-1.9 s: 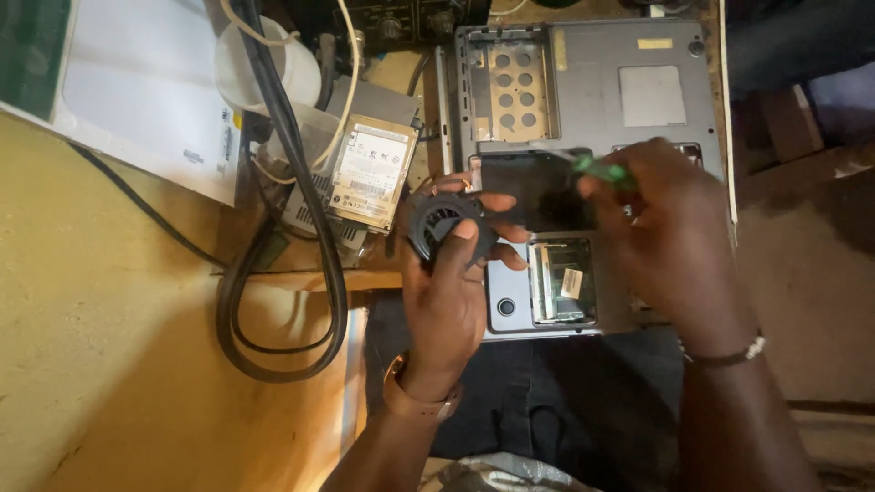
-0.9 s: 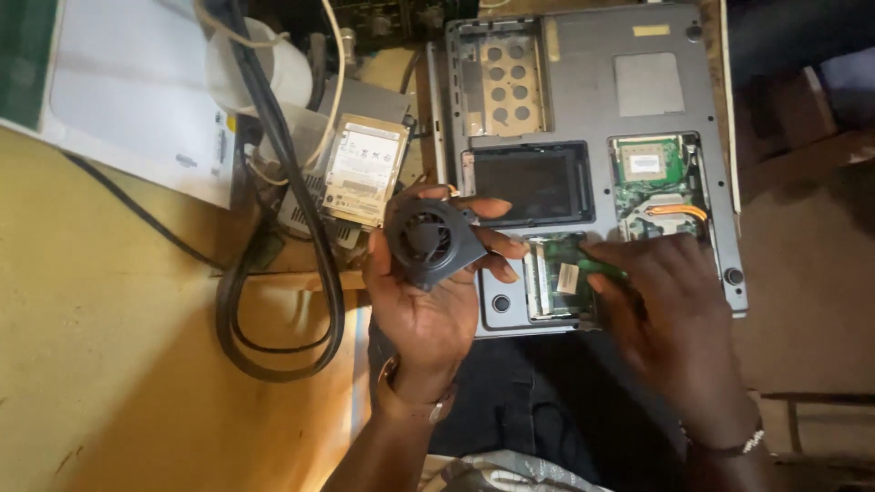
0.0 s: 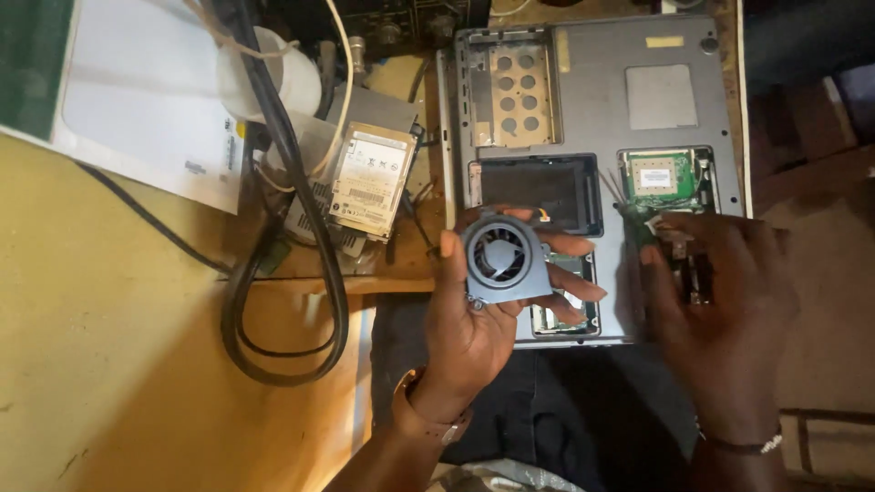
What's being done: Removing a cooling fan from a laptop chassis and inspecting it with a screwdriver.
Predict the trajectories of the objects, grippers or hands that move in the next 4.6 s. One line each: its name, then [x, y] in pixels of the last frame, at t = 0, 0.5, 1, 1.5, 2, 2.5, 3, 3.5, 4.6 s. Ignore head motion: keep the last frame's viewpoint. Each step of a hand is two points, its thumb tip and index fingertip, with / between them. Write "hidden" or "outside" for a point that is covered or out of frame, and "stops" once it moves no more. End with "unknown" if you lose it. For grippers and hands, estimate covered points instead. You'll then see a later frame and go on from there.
black cooling fan: [502, 257] [527, 255] [527, 255] [537, 258] [525, 254] [533, 262] stops
grey fan cover plate: [505, 258] [530, 259] [531, 258] [559, 265] [667, 253] [648, 276] stops
green-handled screwdriver: [634, 223] [645, 206] stops
left hand: [442, 239]/[534, 221] [476, 240]/[545, 205] [493, 240]/[548, 212] [508, 250]/[544, 211] [482, 241]/[543, 204] [476, 240]/[570, 220] [488, 240]/[567, 220] stops
right hand: [655, 251]/[674, 226] [503, 327]/[567, 231] [512, 303]/[566, 219] [530, 292]/[585, 229] [640, 266]/[647, 223] [612, 311]/[677, 227] [560, 345]/[569, 299] [558, 340]/[576, 290] [588, 335]/[594, 320]

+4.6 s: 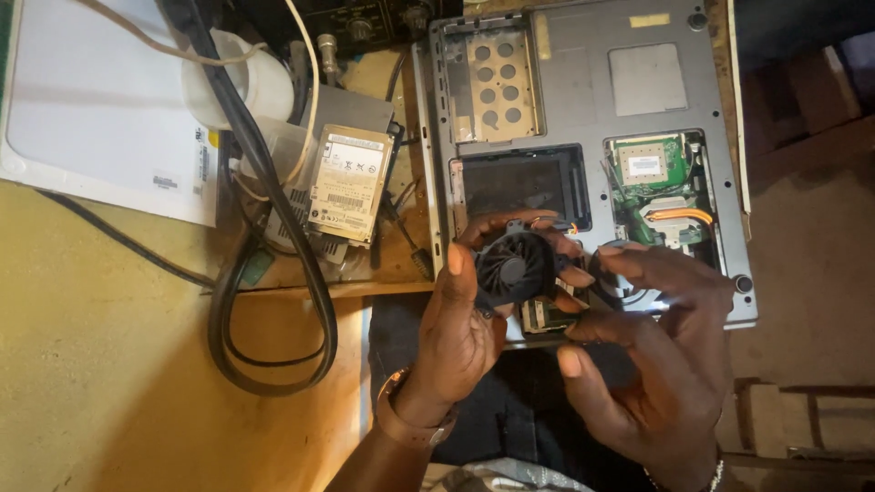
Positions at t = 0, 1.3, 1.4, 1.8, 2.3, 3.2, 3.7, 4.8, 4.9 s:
left hand: [456, 253]/[542, 218] [456, 252]/[538, 218] [453, 251]/[535, 222] [456, 251]/[539, 219] [458, 251]/[537, 219] [460, 247]/[546, 214] [462, 249]/[545, 217] [472, 255]/[531, 191] [465, 254]/[532, 189]
right hand: [567, 341]/[575, 323] [530, 346]/[544, 287] [527, 347]/[533, 292] [543, 342]/[551, 286] [540, 337]/[552, 307] [572, 353]/[579, 347] [552, 337]/[565, 301] [600, 362]/[589, 338] [591, 362]/[582, 334]

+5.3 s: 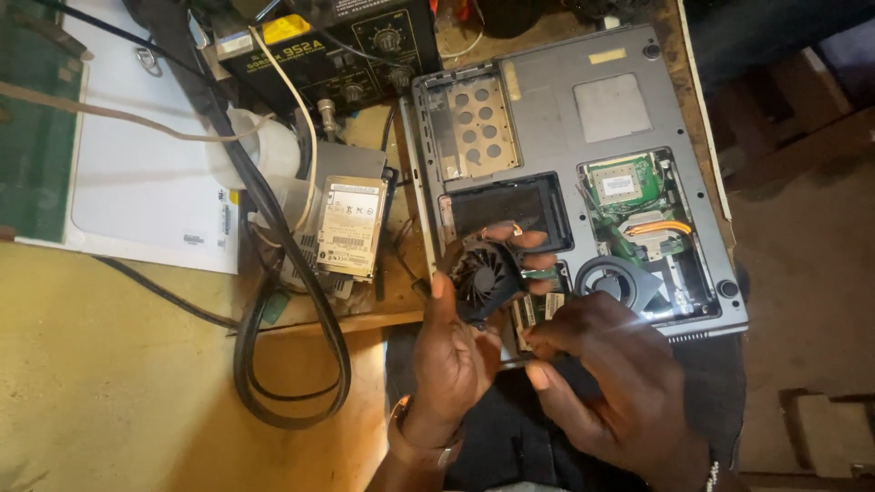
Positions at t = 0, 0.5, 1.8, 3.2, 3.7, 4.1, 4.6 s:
left hand: [437, 276]/[511, 233] [442, 283]/[509, 238] [456, 289]/[508, 240] [451, 292]/[511, 237] stops
right hand: [530, 362]/[531, 340] [521, 346]/[523, 278] [538, 335]/[531, 302] [527, 341]/[528, 321] [527, 347]/[523, 292] [507, 344]/[505, 267] [531, 340]/[529, 310]

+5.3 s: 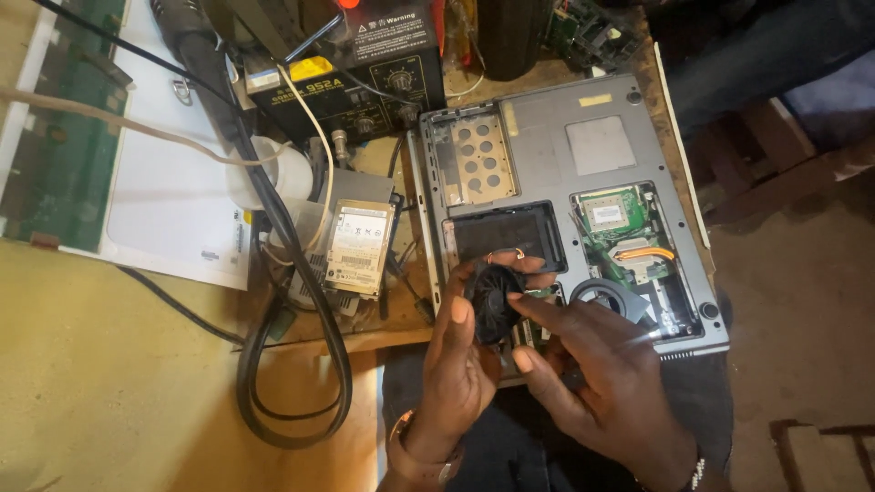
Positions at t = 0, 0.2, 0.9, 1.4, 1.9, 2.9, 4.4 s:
right hand: [517, 354]/[517, 300] [519, 352]/[520, 310] [556, 352]/[608, 363] [509, 367]/[530, 280] [587, 366]/[595, 379] [507, 371]/[515, 284] outside

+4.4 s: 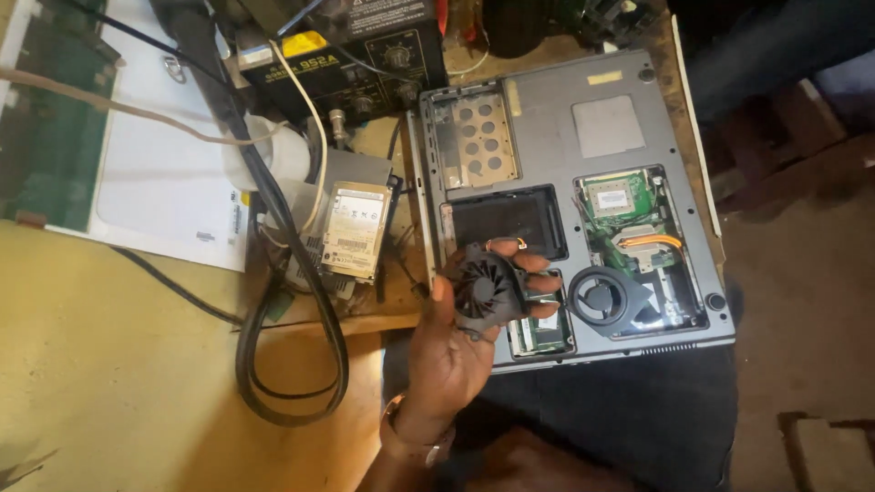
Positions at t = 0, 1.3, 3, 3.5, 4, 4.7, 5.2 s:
small wire with white connector: hidden hidden hidden hidden hidden [584, 303] [579, 283]
left hand: [438, 280]/[514, 249] [462, 264]/[525, 243] [484, 285]/[516, 251] [475, 284]/[514, 252] [477, 279]/[511, 256] [489, 276]/[513, 250] [491, 287]/[516, 256]
right hand: outside/[501, 490] [488, 398]/[496, 404] unknown

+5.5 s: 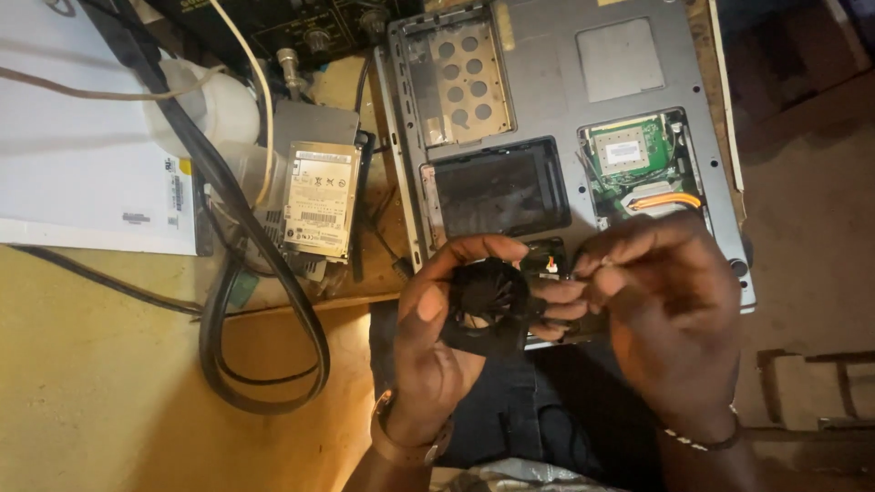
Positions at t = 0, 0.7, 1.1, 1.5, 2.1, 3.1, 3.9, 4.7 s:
black cooling fan: [488, 306] [493, 312] [499, 317] [508, 319] [522, 335] [517, 342] [521, 343] [485, 355]
small wire with white connector: [597, 265] [559, 279] [565, 266] [564, 275] [637, 256] [773, 221] [801, 214] [531, 191]
left hand: [432, 291]/[505, 253] [427, 277]/[518, 266] [435, 279]/[524, 265] [497, 310]/[530, 274] [533, 288]/[546, 283] [502, 284]/[525, 296] [503, 286]/[524, 290] [519, 337]/[537, 337]
right hand: [601, 273]/[622, 261] [565, 277]/[560, 273] [574, 262]/[569, 286] [569, 273]/[559, 265] [570, 289]/[574, 242] [758, 229]/[801, 191] [812, 219]/[799, 202] [530, 204]/[511, 178]

